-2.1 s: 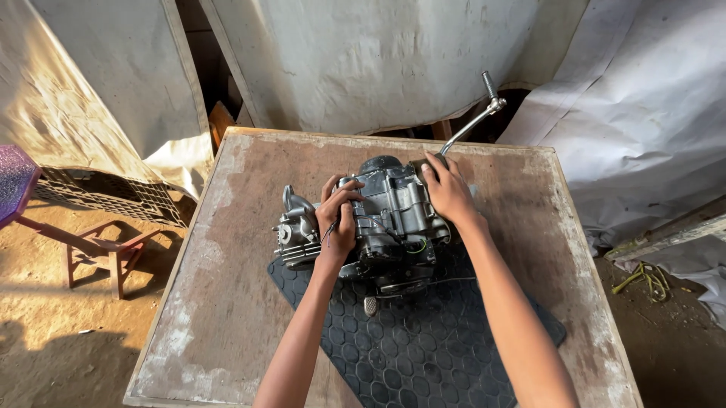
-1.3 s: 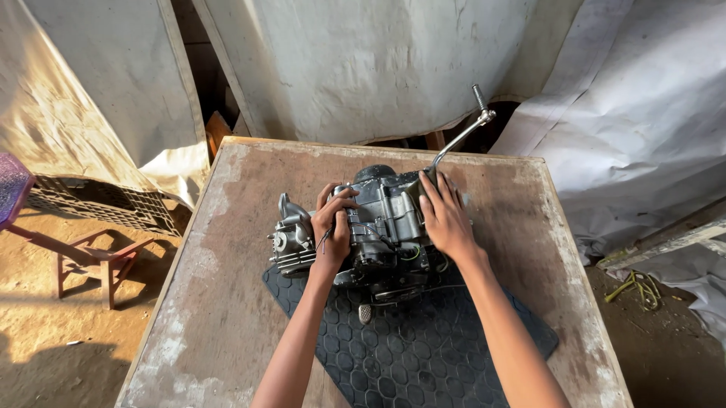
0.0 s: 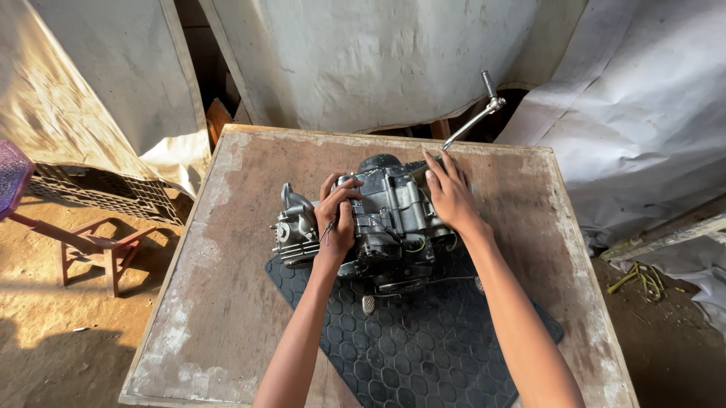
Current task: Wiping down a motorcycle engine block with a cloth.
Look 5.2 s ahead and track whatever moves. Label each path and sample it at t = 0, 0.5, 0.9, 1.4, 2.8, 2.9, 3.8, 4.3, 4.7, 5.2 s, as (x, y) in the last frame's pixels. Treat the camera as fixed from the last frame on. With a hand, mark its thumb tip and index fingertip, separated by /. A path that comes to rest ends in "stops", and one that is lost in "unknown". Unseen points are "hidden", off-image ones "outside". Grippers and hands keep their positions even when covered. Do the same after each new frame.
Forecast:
dark olive cloth: (433, 169) (440, 184) (442, 174) (432, 172) (448, 208) (444, 212) (446, 190) (435, 164) (441, 179) (439, 165)
right hand: (428, 173)/(422, 152) (436, 199)/(432, 171) (431, 190)/(425, 164) (426, 182)/(423, 156) (449, 226)/(439, 196) (449, 224)/(439, 195) (432, 228)/(428, 202) (417, 177)/(407, 161) (426, 211)/(422, 186) (412, 182)/(418, 159)

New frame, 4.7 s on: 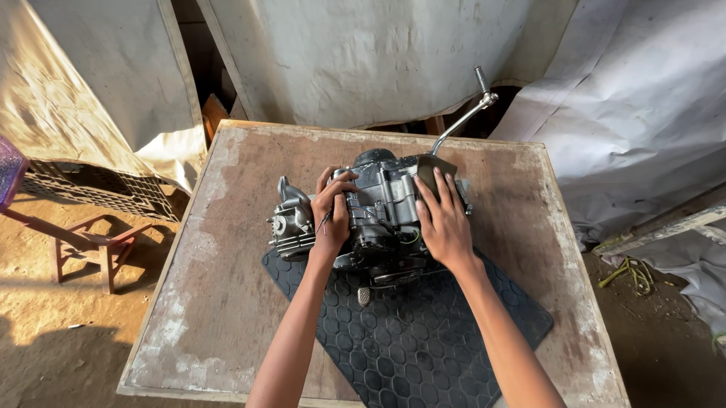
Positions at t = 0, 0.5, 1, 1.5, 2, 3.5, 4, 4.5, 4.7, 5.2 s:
dark olive cloth: (434, 172) (432, 159) (437, 168) (435, 164) (435, 161) (440, 185) (431, 160) (437, 183) (443, 190) (424, 153)
right hand: (420, 204)/(415, 179) (406, 175)/(412, 153) (412, 197)/(421, 168) (419, 188)/(417, 165) (425, 189)/(422, 162) (418, 226)/(424, 193) (407, 187)/(406, 164) (420, 221)/(421, 192) (427, 224)/(424, 196) (424, 160)/(416, 144)

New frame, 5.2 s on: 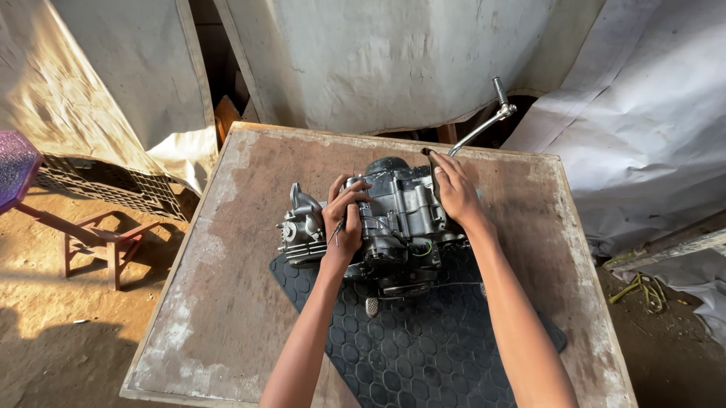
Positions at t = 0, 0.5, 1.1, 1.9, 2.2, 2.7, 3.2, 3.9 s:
dark olive cloth: (437, 162) (461, 192) (442, 160) (457, 198) (443, 169) (448, 173) (451, 183) (443, 171)
left hand: (352, 202)/(374, 201) (362, 205)/(372, 193) (372, 207)/(364, 190) (369, 202)/(354, 180) (374, 201)/(349, 180) stops
right hand: (436, 169)/(428, 153) (446, 212)/(444, 184) (436, 171)/(433, 155) (441, 229)/(437, 202) (435, 180)/(426, 160) (438, 188)/(437, 165) (434, 204)/(430, 181) (431, 182)/(431, 162)

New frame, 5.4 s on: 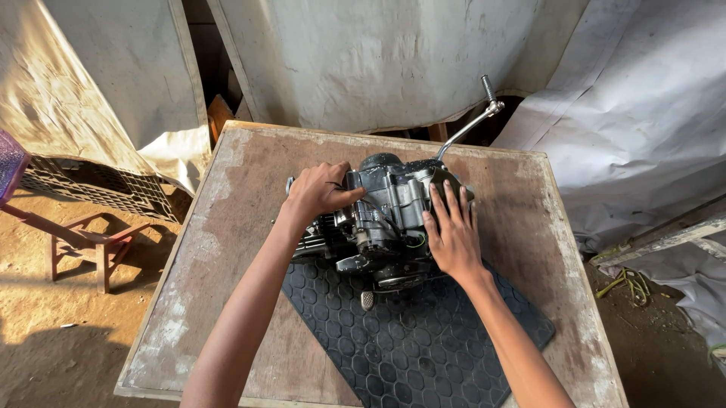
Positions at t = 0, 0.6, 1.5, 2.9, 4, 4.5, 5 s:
dark olive cloth: (448, 186) (435, 164) (429, 158) (426, 154) (426, 156) (454, 190) (419, 158)
right hand: (425, 214)/(430, 185) (422, 171)/(429, 155) (424, 160)/(416, 151) (425, 157)/(423, 150) (431, 155)/(417, 151) (427, 210)/(436, 182) (412, 158)/(411, 153)

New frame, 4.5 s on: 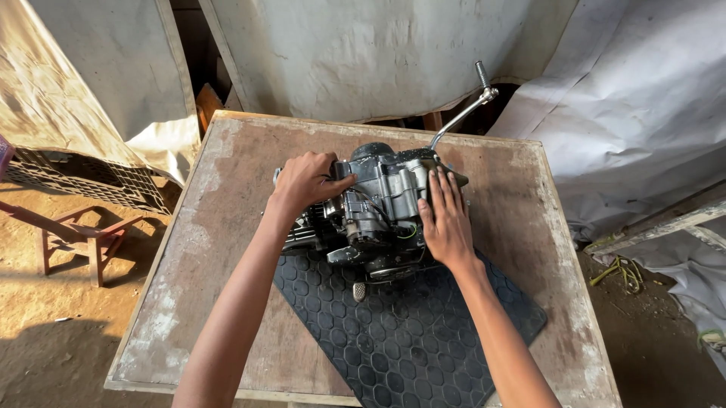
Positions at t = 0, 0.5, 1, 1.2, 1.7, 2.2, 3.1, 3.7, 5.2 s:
dark olive cloth: (447, 179) (412, 147) (426, 160) (437, 180) (423, 148) (431, 159) (420, 150) (440, 184) (422, 152)
left hand: (352, 182)/(328, 172) (350, 182)/(327, 171) (353, 182)/(329, 169) (352, 182)/(329, 169) (352, 179)/(330, 171) (348, 176)/(336, 173) (343, 170)/(336, 171) stops
right hand: (419, 200)/(428, 171) (404, 147)/(404, 142) (415, 174)/(422, 151) (420, 206)/(428, 175) (416, 149)/(421, 140) (427, 166)/(432, 147) (412, 139)/(412, 134) (430, 201)/(436, 170) (420, 165)/(413, 144)

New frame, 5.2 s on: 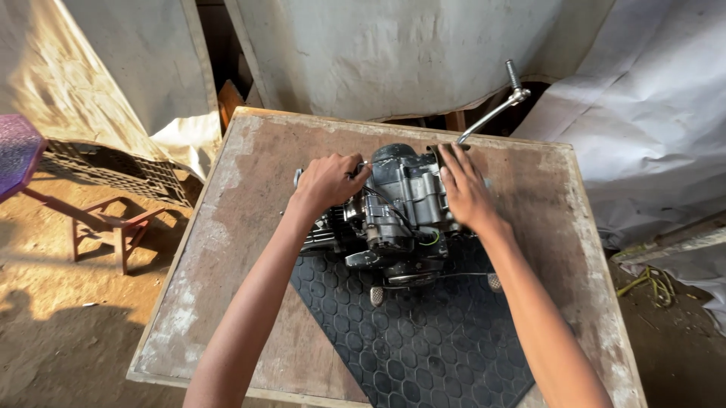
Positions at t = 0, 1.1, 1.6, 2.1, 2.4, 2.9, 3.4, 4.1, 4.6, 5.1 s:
dark olive cloth: (447, 153) (450, 162) (450, 161) (457, 178) (446, 154) (452, 167) (457, 179) (457, 165) (470, 189) (446, 158)
right hand: (445, 167)/(437, 145) (434, 187)/(443, 159) (432, 174)/(438, 151) (434, 230)/(447, 187) (431, 169)/(430, 151) (437, 192)/(443, 162) (441, 206)/(442, 177) (449, 182)/(456, 160) (455, 214)/(459, 186) (441, 164)/(435, 152)

